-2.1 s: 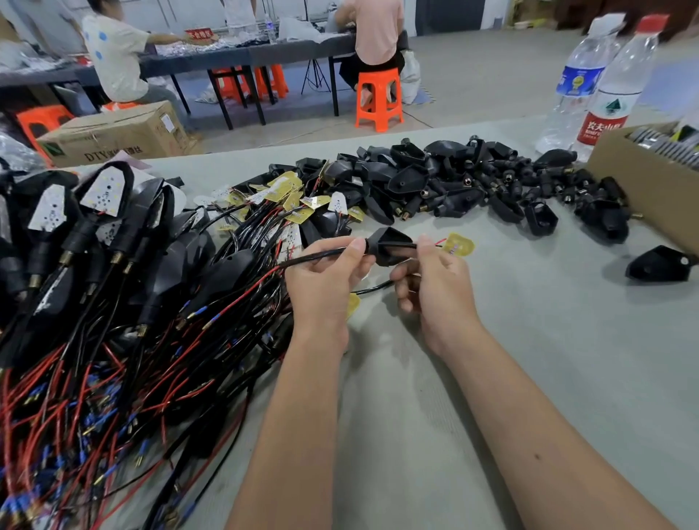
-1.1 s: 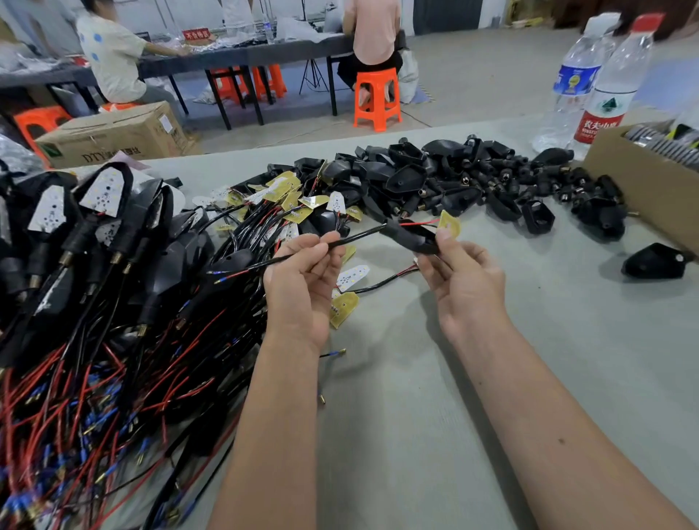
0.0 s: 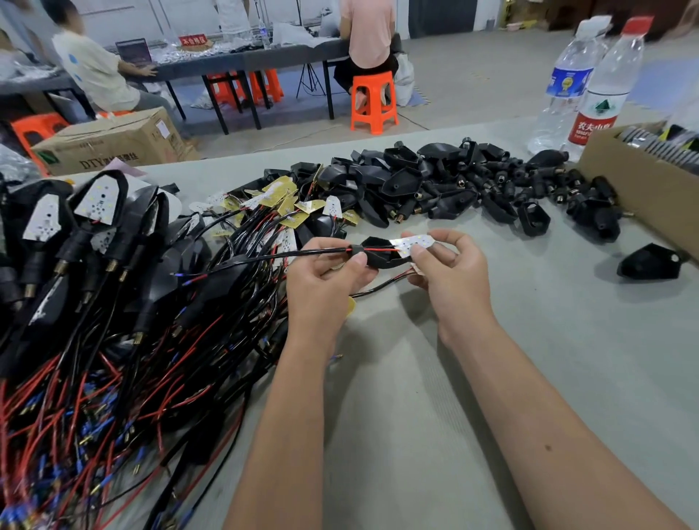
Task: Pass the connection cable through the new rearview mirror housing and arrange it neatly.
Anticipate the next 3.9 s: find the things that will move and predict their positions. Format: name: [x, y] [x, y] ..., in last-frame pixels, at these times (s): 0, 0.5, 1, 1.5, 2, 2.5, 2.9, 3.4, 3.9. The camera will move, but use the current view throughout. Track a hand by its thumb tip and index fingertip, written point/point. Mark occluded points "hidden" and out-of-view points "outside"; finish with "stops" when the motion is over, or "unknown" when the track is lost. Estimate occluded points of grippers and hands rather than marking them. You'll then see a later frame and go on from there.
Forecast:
black mirror housing: [381, 252] [386, 262] [390, 257] [398, 257] [404, 252] [400, 252] [400, 251] [404, 249] [399, 252]
black connection cable with LED board: [300, 252] [286, 279] [287, 280] [289, 281] [293, 276] [287, 260] [308, 252] stops
left hand: [360, 261]/[352, 252] [367, 269]/[359, 259] [369, 268]/[364, 255] [371, 261]/[370, 259] [360, 256]/[360, 252] [339, 247]/[336, 251] [314, 249]/[328, 250] [340, 253]/[339, 254] [326, 249]/[330, 252]
right hand: [415, 249]/[427, 236] [405, 248]/[411, 248] [410, 245]/[416, 249] [414, 246]/[424, 248] [414, 246]/[414, 244] [410, 245]/[410, 241] [410, 245]/[411, 239] [415, 243]/[416, 238] [411, 246]/[411, 242]

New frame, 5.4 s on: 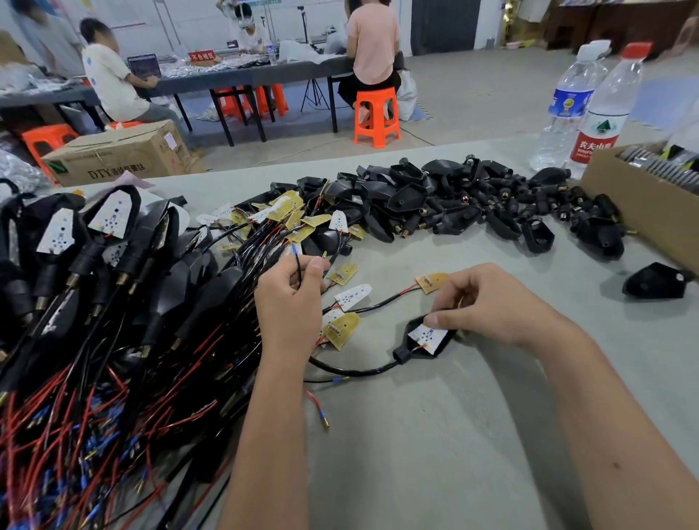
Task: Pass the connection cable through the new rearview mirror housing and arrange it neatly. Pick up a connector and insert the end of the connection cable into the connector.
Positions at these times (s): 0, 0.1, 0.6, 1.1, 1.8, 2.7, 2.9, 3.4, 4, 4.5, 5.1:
black mirror housing: [424, 338] [433, 344] [451, 365] stops
black connection cable with LED board: [333, 370] [337, 367] [338, 368] [350, 364] [356, 371] [361, 358] [363, 352] [359, 353] [359, 357] [372, 352] [372, 346]
black threaded connector: hidden hidden hidden [401, 236] [396, 270] [408, 260] [398, 265] [413, 261] [400, 273] [389, 269] [411, 256]
left hand: [315, 260]/[329, 265] [317, 261]/[331, 268] [318, 263]/[332, 273] [340, 266]/[352, 269] [370, 280]/[375, 284] [347, 287]/[351, 275] [361, 284]/[351, 272] [359, 289]/[358, 281] [372, 294]/[370, 289] [358, 279]/[361, 268] [374, 277]/[375, 276]
right hand: [422, 324]/[438, 320] [425, 317]/[448, 320] [412, 248]/[398, 226] [415, 230]/[410, 228] [412, 251]/[399, 260] [424, 248]/[416, 249] [414, 250]/[410, 250] [426, 245]/[419, 250] [401, 263]/[406, 257] [398, 267]/[393, 258] [416, 242]/[409, 239]

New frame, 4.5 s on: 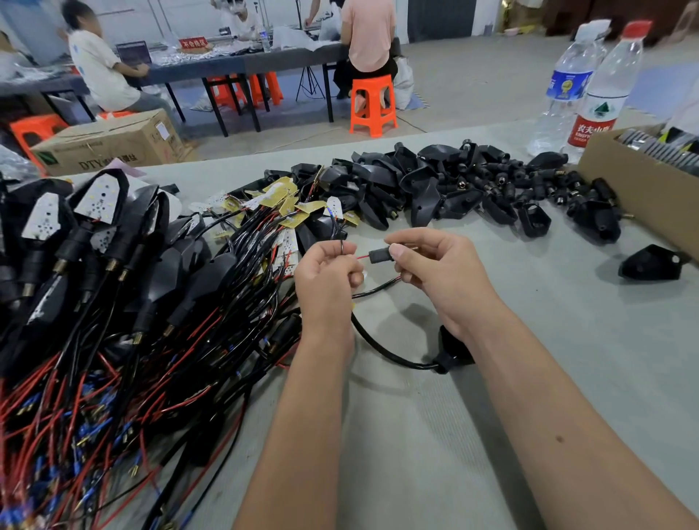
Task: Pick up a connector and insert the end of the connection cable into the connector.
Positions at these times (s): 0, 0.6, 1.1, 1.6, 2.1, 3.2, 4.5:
black connection cable with LED board: [367, 338] [367, 332] [371, 316] [372, 311] [365, 315] [367, 328] [366, 326]
black threaded connector: [383, 255] [405, 241] [410, 242] [392, 249] [391, 249] [402, 245] [397, 240]
left hand: [352, 265]/[355, 254] [369, 263]/[369, 262] [373, 273]/[373, 264] [377, 267]/[377, 260] [357, 233]/[357, 219] [374, 263]/[377, 265] [371, 255]/[370, 255]
right hand: [393, 252]/[388, 243] [411, 226]/[403, 223] [406, 227]/[402, 220] [397, 238]/[391, 234] [394, 228]/[389, 235] [408, 225]/[400, 235] [405, 225]/[394, 221]

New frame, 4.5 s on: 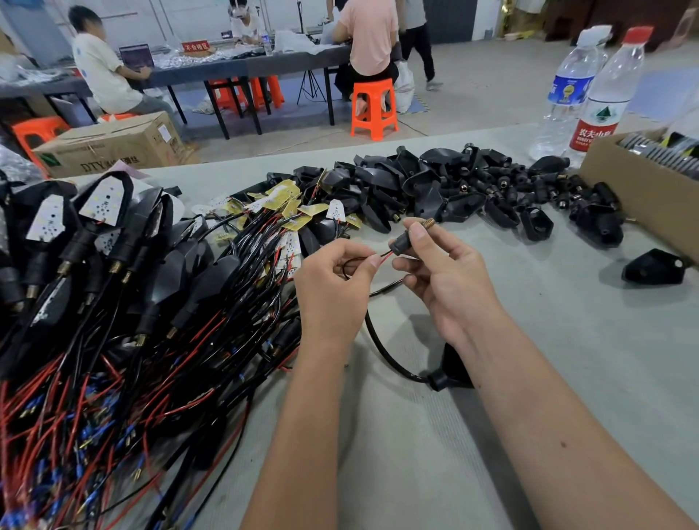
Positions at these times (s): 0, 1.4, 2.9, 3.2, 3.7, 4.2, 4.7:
black connection cable with LED board: [370, 329] [379, 328] [383, 313] [380, 313] [380, 314] [376, 335] [395, 346]
black threaded connector: [402, 243] [405, 242] [407, 244] [399, 245] [397, 246] [373, 270] [363, 290]
left hand: [376, 258]/[375, 257] [375, 260]/[381, 255] [377, 261]/[383, 254] [375, 252]/[378, 254] [374, 263]/[363, 254] [364, 245]/[363, 239] [328, 241]/[333, 247]
right hand: [410, 228]/[399, 224] [412, 229]/[402, 231] [413, 227]/[408, 230] [406, 227]/[399, 231] [403, 228]/[396, 231] [361, 269]/[351, 251] [354, 304]/[351, 287]

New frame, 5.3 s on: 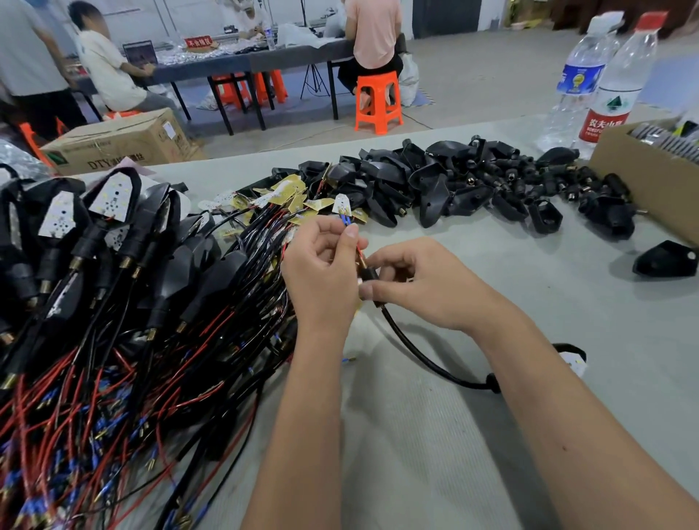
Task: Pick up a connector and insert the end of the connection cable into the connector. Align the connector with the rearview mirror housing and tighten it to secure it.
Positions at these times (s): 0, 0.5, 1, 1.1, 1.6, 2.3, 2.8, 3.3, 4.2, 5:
black mirror housing: [568, 358] [568, 358] [484, 372] [473, 368] [364, 402] [358, 403] [356, 406] [361, 389] [358, 374] [365, 345]
black connection cable with LED board: [404, 339] [404, 337] [401, 298] [392, 297] [389, 263] [389, 263] [384, 264] [397, 268] [396, 266] [436, 237]
black threaded connector: [370, 280] [366, 279] [412, 234] [414, 233] [416, 243] [411, 251] [405, 252] [430, 241] [412, 255] [410, 257]
left hand: [349, 230]/[347, 236] [331, 232]/[334, 240] [402, 274]/[398, 273] [395, 267]/[397, 267] [381, 259]/[397, 267] [379, 264]/[387, 276] [375, 264]/[384, 275] [384, 276]/[386, 278] [394, 265]/[390, 266] [391, 268]/[396, 272]
right hand: [360, 288]/[358, 279] [358, 288]/[364, 277] [416, 222]/[424, 226] [420, 219]/[427, 224] [418, 228]/[430, 233] [413, 234]/[408, 251] [411, 254]/[407, 240] [436, 218]/[432, 234] [414, 224]/[410, 249] [410, 230]/[411, 255]

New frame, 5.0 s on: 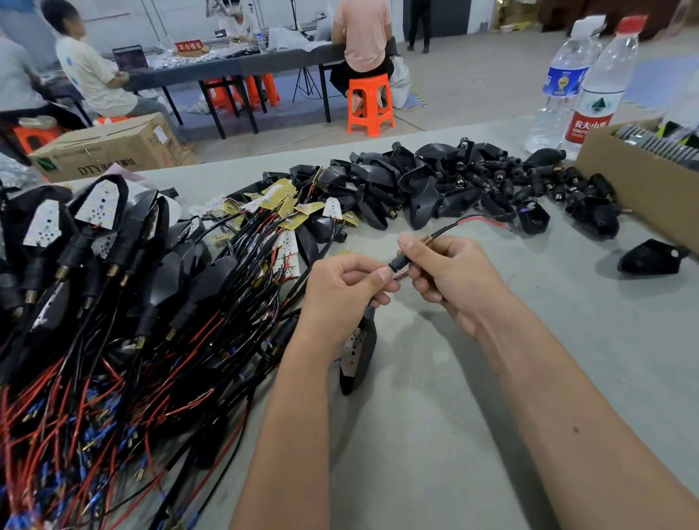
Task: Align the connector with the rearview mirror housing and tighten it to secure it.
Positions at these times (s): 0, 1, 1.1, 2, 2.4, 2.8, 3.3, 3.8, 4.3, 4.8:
black mirror housing: [356, 350] [362, 333] [368, 313] [357, 275] [351, 274] [356, 279] [363, 281] [363, 283] [356, 277] [352, 280]
black connection cable with LED board: [426, 240] [439, 236] [453, 232] [440, 228] [434, 227] [433, 236] [438, 231] [467, 224] [471, 226] [461, 228]
black threaded connector: [401, 260] [401, 264] [413, 253] [398, 251] [395, 251] [393, 261] [392, 264] [402, 256] [397, 251] [395, 256]
left hand: [382, 271]/[387, 275] [386, 280]/[385, 280] [389, 283]/[385, 283] [384, 279]/[384, 265] [380, 273]/[385, 264] [380, 276]/[377, 263] [392, 273]/[390, 269] [359, 270]/[369, 262] [355, 262]/[359, 260] [351, 276]/[355, 259]
right hand: [400, 234]/[402, 258] [401, 238]/[402, 259] [414, 228]/[410, 252] [406, 246]/[398, 235] [403, 259]/[398, 238] [398, 273]/[391, 250] [409, 242]/[400, 247] [441, 225]/[430, 235] [437, 229]/[431, 232] [429, 231]/[424, 243]

